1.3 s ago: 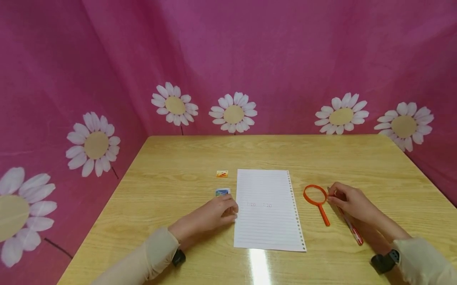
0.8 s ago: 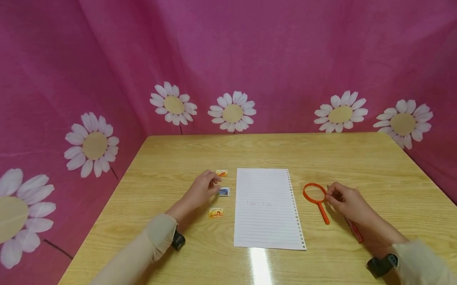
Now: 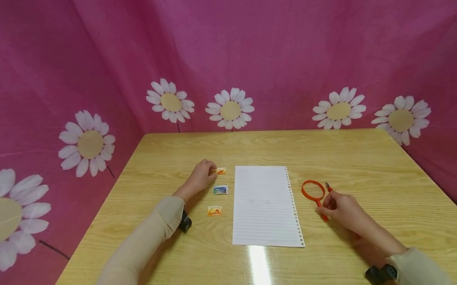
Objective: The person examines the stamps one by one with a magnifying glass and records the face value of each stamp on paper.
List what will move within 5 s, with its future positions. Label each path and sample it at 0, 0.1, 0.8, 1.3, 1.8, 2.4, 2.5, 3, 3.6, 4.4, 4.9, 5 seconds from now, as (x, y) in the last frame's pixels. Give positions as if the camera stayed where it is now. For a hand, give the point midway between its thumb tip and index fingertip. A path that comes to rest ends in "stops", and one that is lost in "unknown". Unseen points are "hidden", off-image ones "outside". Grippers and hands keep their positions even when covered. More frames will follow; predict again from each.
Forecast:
orange magnifying glass: (316, 198) (316, 198) (317, 194) (316, 187) (312, 181) (307, 181) (306, 181) (297, 180) (285, 178) (260, 176) (247, 175) (245, 174)
right hand: (320, 206) (319, 207) (322, 202) (322, 195) (319, 188) (315, 186) (313, 186) (304, 185) (294, 182) (269, 178) (256, 176) (254, 176)

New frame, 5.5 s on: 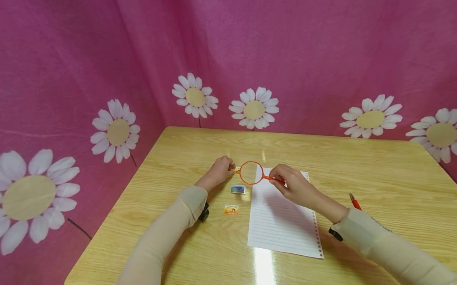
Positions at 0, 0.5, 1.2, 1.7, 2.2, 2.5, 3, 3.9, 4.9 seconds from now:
orange magnifying glass: (261, 176) (258, 176) (259, 175) (259, 176) (262, 176) (266, 177) (276, 179) (300, 185) (323, 192)
right hand: (270, 178) (268, 179) (269, 179) (269, 179) (273, 178) (277, 180) (288, 182) (311, 188) (332, 195)

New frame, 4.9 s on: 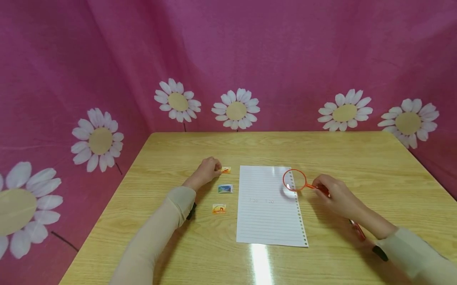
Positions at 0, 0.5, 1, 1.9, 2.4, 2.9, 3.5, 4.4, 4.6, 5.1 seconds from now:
orange magnifying glass: (303, 184) (313, 186) (322, 189) (324, 191) (321, 196) stops
right hand: (312, 187) (320, 190) (328, 193) (328, 196) (321, 204) (318, 209) (329, 196) (334, 192) stops

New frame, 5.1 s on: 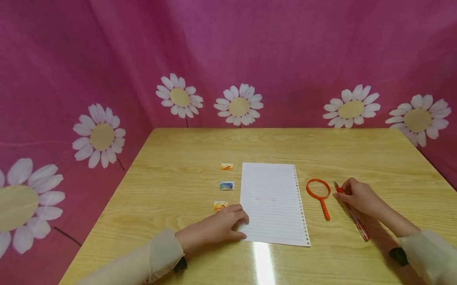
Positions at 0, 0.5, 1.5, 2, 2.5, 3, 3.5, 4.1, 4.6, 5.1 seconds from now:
red pen: (351, 211) (349, 210) (363, 210) (359, 208) (365, 190) (356, 207) (334, 199) (318, 196) (315, 196) (313, 200)
right hand: (337, 190) (338, 186) (353, 190) (354, 191) (336, 193) (325, 197) (306, 195) (295, 196) (294, 197) (291, 197)

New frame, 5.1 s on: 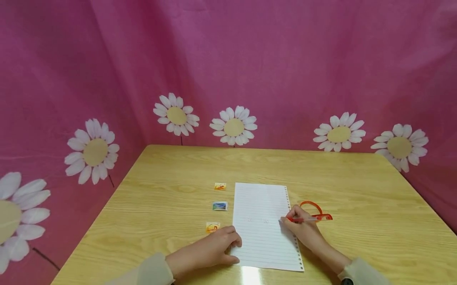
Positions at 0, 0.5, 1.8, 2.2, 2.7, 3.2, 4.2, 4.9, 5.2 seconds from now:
red pen: (306, 219) (307, 218) (310, 216) (309, 216) (308, 217) (309, 216) (313, 217) (342, 217) (354, 219)
right hand: (285, 216) (285, 217) (289, 216) (287, 217) (288, 216) (286, 217) (288, 214) (311, 212) (321, 212)

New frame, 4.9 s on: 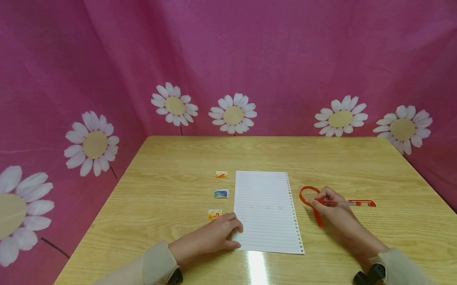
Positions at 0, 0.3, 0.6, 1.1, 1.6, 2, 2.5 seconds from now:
red pen: (342, 203) (354, 204) (363, 204) (367, 203) (356, 212) (359, 215) (352, 219)
right hand: (311, 198) (322, 198) (331, 196) (335, 191) (342, 192) (347, 190) (337, 192)

